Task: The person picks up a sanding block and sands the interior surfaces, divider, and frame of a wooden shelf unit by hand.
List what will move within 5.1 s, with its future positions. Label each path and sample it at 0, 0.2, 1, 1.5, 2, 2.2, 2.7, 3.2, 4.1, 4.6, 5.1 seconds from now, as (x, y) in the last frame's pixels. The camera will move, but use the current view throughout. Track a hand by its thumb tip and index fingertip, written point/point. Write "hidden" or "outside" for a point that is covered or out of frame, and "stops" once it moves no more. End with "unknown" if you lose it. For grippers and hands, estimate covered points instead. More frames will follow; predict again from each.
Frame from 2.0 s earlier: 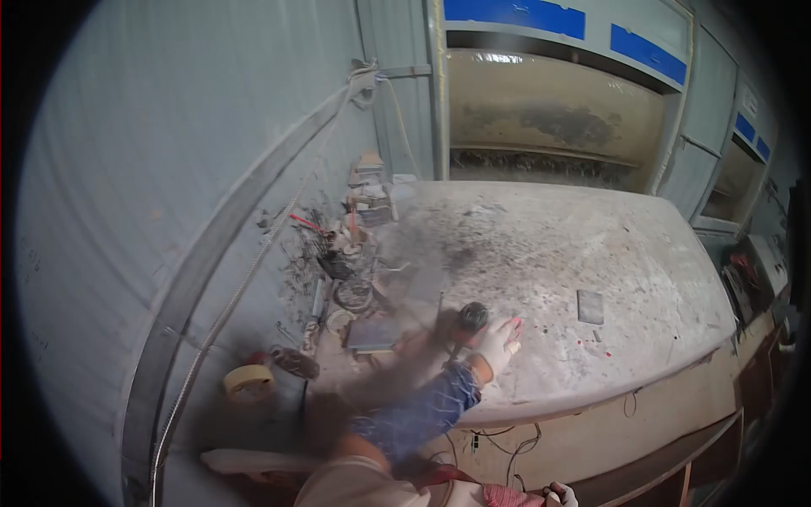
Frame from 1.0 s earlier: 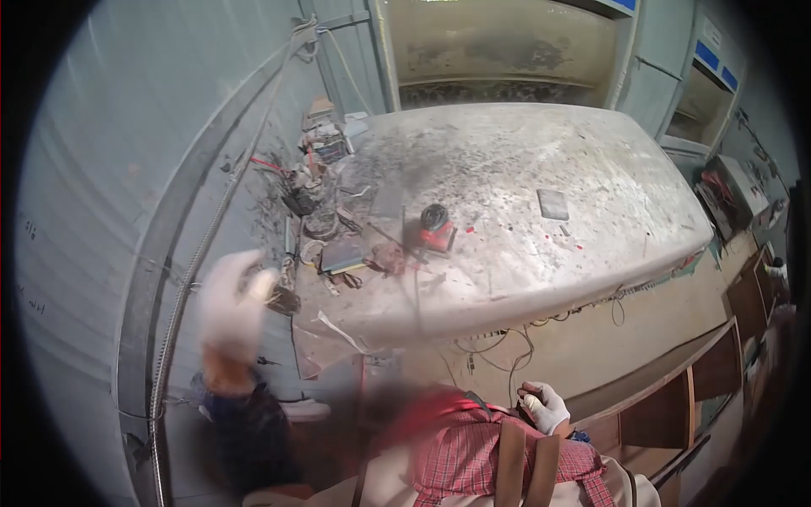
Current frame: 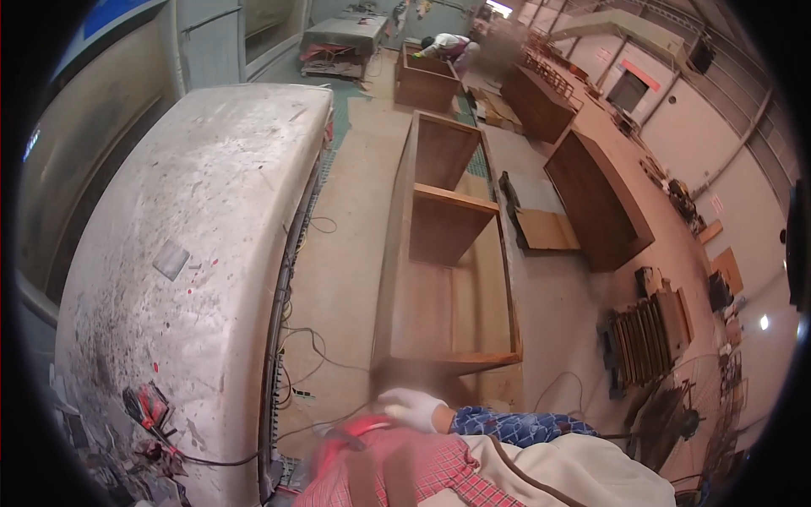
small folded gray sanding pad: hidden hidden (393, 380) (448, 357) (455, 365) (508, 358) (469, 362) (449, 348) (386, 367) (375, 370) (378, 378)
left hand: (148, 484)/(140, 479) (152, 482)/(154, 468) (296, 392)/(284, 374) (279, 437)/(271, 423) (340, 354)/(340, 338) (384, 307)/(363, 283) (395, 300)/(377, 285) (396, 301)/(376, 287) (397, 300)/(382, 286) (394, 310)/(382, 287) (390, 310)/(379, 289)
right hand: (386, 410)/(380, 398) (383, 408)/(377, 398) (395, 386)/(389, 374) (452, 364)/(452, 353) (461, 372)/(459, 368) (501, 362)/(502, 359) (476, 363)/(470, 362) (450, 358)/(445, 360) (386, 373)/(383, 373) (379, 371)/(374, 373) (382, 378)/(379, 380)

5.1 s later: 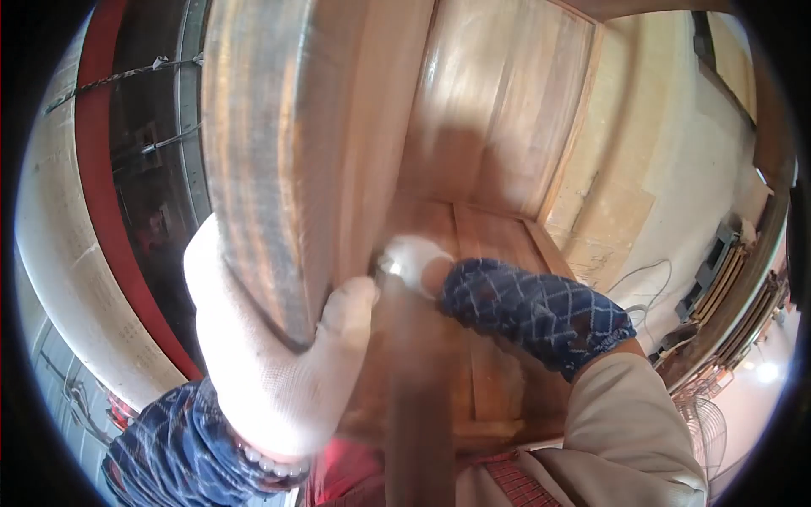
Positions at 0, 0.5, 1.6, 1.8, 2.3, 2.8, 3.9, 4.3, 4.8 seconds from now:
small folded gray sanding pad: (384, 265) hidden (445, 320) (453, 381) (474, 365) (496, 375) hidden hidden (668, 345)
left hand: (312, 299)/(242, 203) (366, 264)/(301, 170) (347, 232)/(292, 158) (342, 237)/(268, 167) (331, 236)/(250, 178) (356, 207)/(288, 156) (313, 229)/(270, 190) (317, 229)/(265, 184) (415, 285)/(341, 216)
right hand: (391, 270)/(388, 267) (395, 295)/(391, 291) (459, 327)/(456, 318) (460, 392)/(458, 377) (483, 388)/(479, 368) (499, 393)/(495, 384) unknown

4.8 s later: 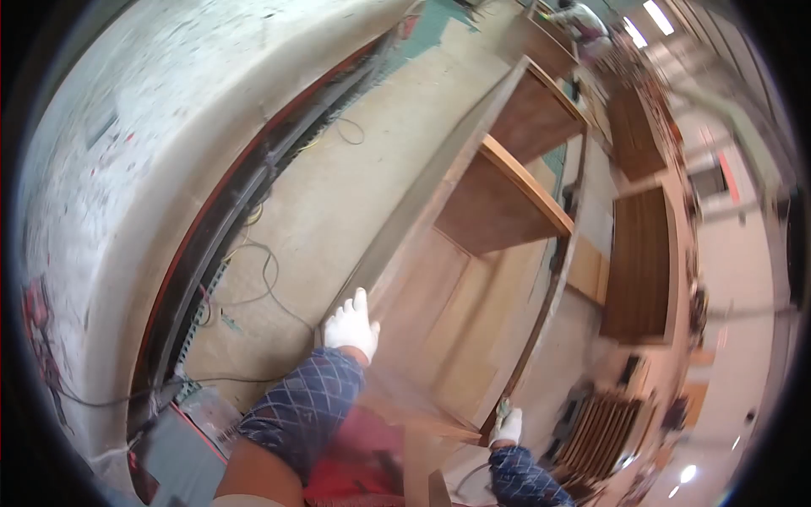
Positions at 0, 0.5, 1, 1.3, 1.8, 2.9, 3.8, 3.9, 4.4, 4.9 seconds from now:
small folded gray sanding pad: (503, 409) (365, 409) (341, 338) (376, 237) (362, 264) (445, 178) (437, 196) (421, 231) (339, 382) (424, 418)
left hand: (376, 327)/(358, 292) (352, 437)/(340, 410) (357, 351)/(336, 335) (388, 250)/(361, 232) (371, 274)/(351, 252) (444, 171)/(437, 169) (441, 189)/(435, 181) (425, 224)/(416, 213) (339, 385)/(344, 375) (417, 420)/(423, 413)
right hand: (503, 413)/(502, 409) (368, 403)/(379, 383) (440, 407)/(453, 391) (430, 408)/(438, 394) (428, 411)/(433, 402) (426, 410)/(437, 403) (425, 412)/(437, 406) (425, 410)/(437, 405) (428, 402)/(438, 395) (484, 380)/(500, 381)

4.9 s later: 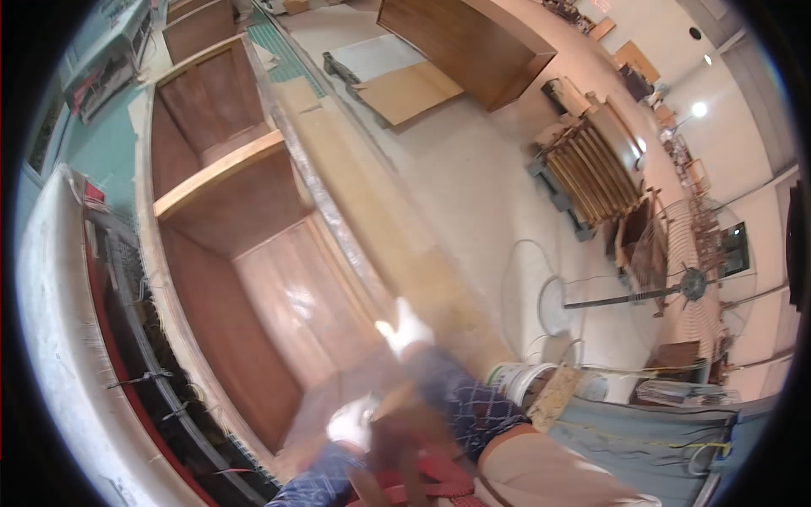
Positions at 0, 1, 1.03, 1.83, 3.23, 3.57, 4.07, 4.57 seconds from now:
small folded gray sanding pad: (371, 406) (338, 386) (338, 388) (344, 390) (340, 315) (317, 259) (311, 241) (309, 250)
left hand: (368, 414)/(367, 403) (344, 403)/(338, 404) (345, 401)/(338, 402) (354, 400)/(341, 398) (343, 316)/(338, 315) (320, 261)/(319, 258) (303, 247)/(300, 244) (299, 252)/(299, 249)
right hand: (380, 324)/(405, 299) (362, 308)/(377, 265) (360, 302)/(376, 259) (303, 170)/(312, 132) (350, 188)/(341, 176) stops

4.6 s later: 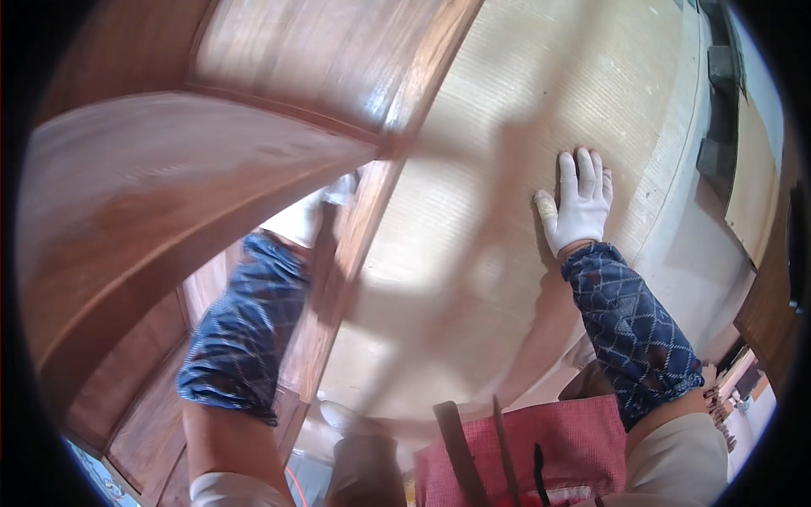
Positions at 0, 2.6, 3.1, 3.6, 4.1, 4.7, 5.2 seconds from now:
small folded gray sanding pad: (340, 190) (181, 389) (252, 380) (274, 404) (305, 353) (345, 219) (350, 172)
left hand: (316, 178)/(324, 168) (187, 391)/(187, 388) (252, 385)/(254, 382) (295, 425)/(297, 420) (305, 354)/(305, 350) (341, 224)/(342, 214) (338, 189)/(341, 176)

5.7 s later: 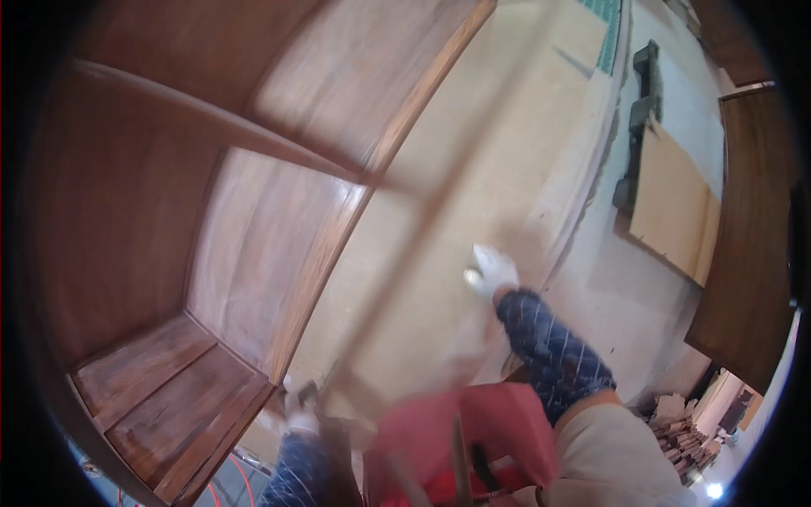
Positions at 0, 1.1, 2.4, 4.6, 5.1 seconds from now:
small folded gray sanding pad: (307, 395) (405, 235) (376, 134) (291, 173) (215, 141)
left hand: (307, 395)/(307, 394) (424, 249)/(418, 227) (375, 131)/(379, 132) (295, 182)/(295, 187) (230, 145)/(230, 150)
right hand: (470, 274)/(478, 248) (675, 330)/(672, 316) (545, 44)/(557, 33) unknown

